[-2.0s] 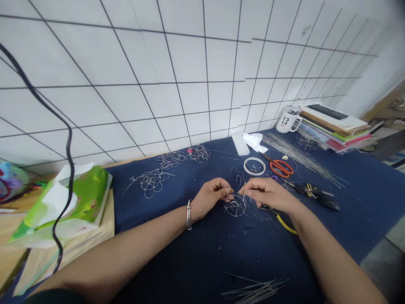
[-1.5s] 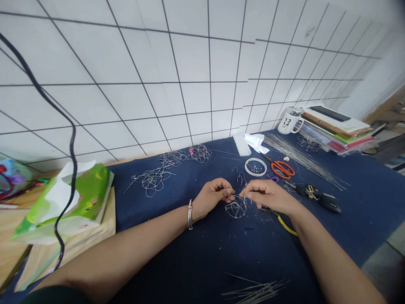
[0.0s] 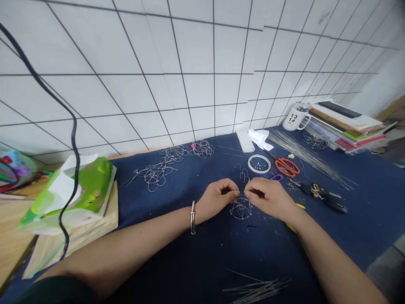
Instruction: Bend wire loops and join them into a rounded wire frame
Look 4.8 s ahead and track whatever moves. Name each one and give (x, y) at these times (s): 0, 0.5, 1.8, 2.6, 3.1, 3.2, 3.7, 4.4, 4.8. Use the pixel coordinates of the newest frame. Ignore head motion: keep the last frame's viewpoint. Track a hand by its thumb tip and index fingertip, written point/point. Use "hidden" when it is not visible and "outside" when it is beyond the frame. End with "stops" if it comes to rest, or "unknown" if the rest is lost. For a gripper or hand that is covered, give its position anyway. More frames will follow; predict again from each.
yellow-handled pliers: (289, 223) (289, 223) (289, 223) (279, 211) (279, 205) (277, 202) (258, 193) (260, 200) (261, 201)
right hand: (252, 195)/(249, 197) (252, 194)/(251, 198) (251, 192)/(249, 195) (283, 221)/(281, 205) (285, 217)/(282, 204) (282, 214)/(279, 200) (262, 199)/(258, 193) (263, 205)/(258, 199) (264, 205)/(259, 201)

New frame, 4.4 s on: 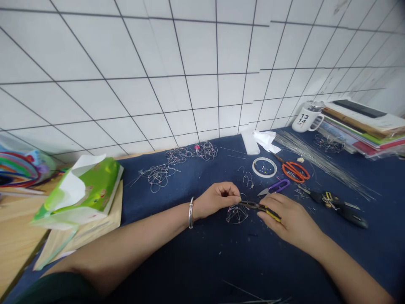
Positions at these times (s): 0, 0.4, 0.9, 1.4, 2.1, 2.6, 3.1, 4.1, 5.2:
rounded silver wire frame: (237, 214) (238, 214) (239, 217) (238, 212) (240, 216) (239, 217) (239, 218) (240, 219) (240, 222)
yellow-handled pliers: (261, 209) (263, 209) (263, 210) (276, 202) (264, 209) (264, 210) stops
right hand: (265, 214)/(260, 207) (266, 215)/(262, 208) (265, 215)/(262, 210) (276, 209)/(271, 203) (267, 216)/(263, 210) stops

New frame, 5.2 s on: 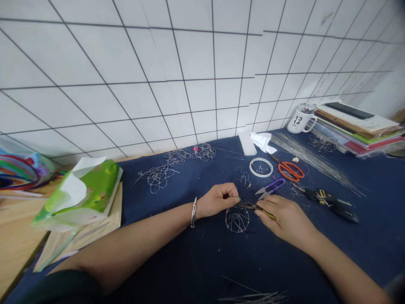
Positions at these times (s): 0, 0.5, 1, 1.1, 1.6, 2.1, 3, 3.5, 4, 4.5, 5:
yellow-handled pliers: (258, 209) (259, 207) (259, 207) (260, 206) (260, 207) (266, 206) (261, 209) (262, 208) (263, 208) (259, 209) (260, 211)

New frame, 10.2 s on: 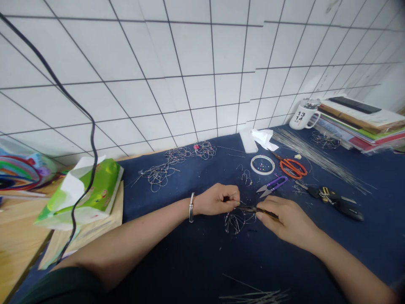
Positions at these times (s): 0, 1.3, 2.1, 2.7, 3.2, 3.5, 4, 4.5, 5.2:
rounded silver wire frame: (237, 220) (237, 221) (239, 225) (238, 223) (239, 223) (239, 225) (242, 214) (242, 212) (239, 226)
right hand: (262, 214)/(259, 215) (263, 214)/(260, 217) (262, 217)/(260, 219) (263, 215)/(260, 217) (261, 216)/(259, 217) (262, 217)/(259, 218) (266, 212)/(263, 212) (269, 213)/(265, 211) (267, 222)/(264, 218)

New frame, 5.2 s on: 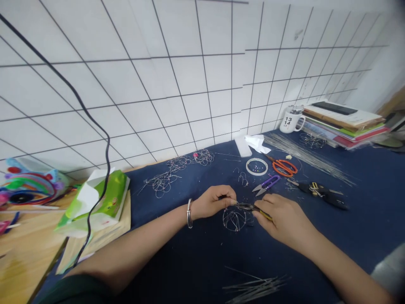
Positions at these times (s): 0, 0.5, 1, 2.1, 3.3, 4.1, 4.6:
rounded silver wire frame: (235, 218) (238, 223) (238, 232) (231, 239) (230, 232) (234, 232) (237, 232)
yellow-handled pliers: (256, 209) (257, 218) (265, 225) (260, 234) (255, 229) stops
left hand: (235, 201)/(233, 204) (237, 205)/(233, 208) (237, 211)/(235, 215) (236, 220)/(235, 222) (235, 213)/(237, 216) stops
right hand: (259, 212)/(257, 211) (262, 223)/(260, 217) (267, 230)/(263, 224) (262, 243)/(258, 232) (258, 235)/(257, 225) (260, 236)/(258, 227) (258, 236)/(261, 234)

